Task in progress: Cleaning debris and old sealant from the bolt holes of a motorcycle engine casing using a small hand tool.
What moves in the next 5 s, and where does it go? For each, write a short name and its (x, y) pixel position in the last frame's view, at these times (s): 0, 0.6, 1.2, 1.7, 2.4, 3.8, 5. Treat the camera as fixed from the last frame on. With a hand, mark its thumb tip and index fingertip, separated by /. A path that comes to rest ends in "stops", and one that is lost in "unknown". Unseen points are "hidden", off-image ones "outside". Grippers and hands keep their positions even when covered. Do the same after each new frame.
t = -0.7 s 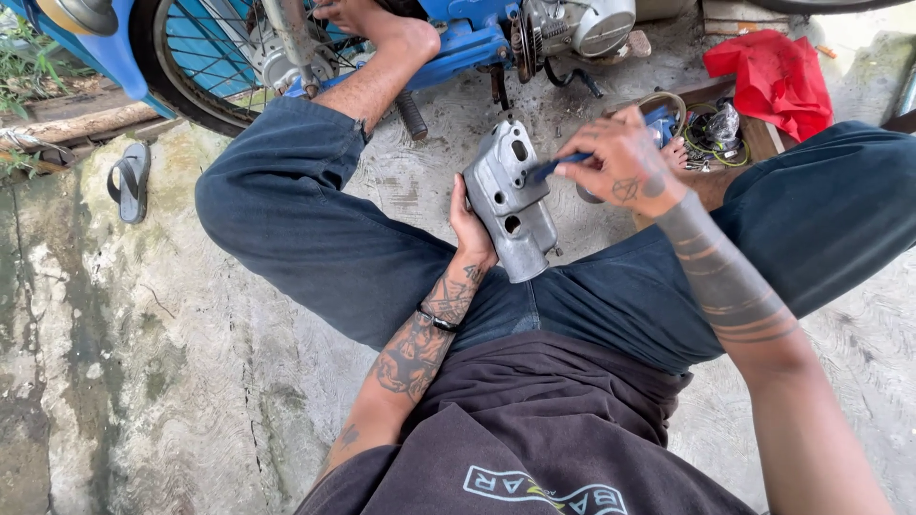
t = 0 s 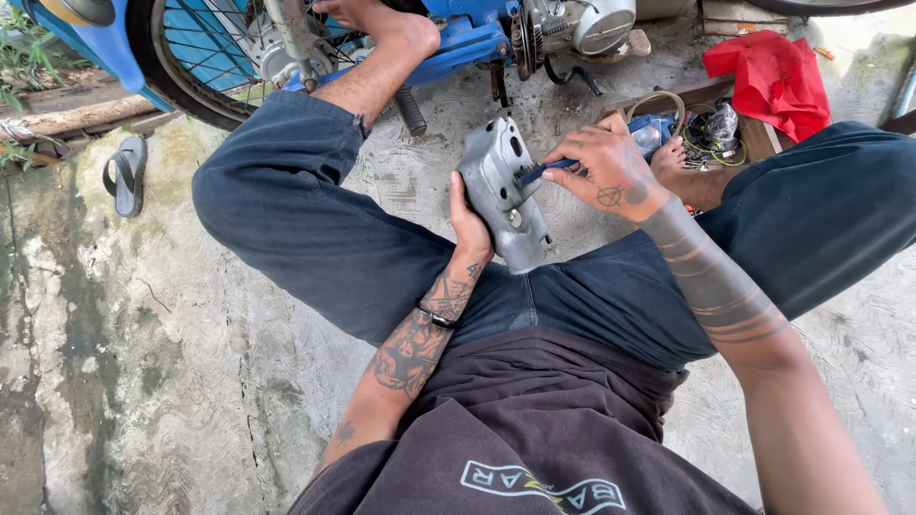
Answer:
small blue-handled brush: (555, 167) (553, 148) (571, 166) (574, 143) (581, 130) (565, 163) (551, 172)
left hand: (459, 150)/(500, 141) (485, 156)/(509, 161) (457, 157)/(511, 156) (465, 163)/(509, 160) (473, 157)/(515, 159) (427, 157)/(469, 152) (453, 156)/(496, 155)
right hand: (543, 172)/(549, 164) (544, 149)/(541, 143) (558, 173)/(557, 164) (570, 139)/(566, 143) (566, 138)/(570, 122) (552, 169)/(551, 162) (538, 180)/(538, 168)

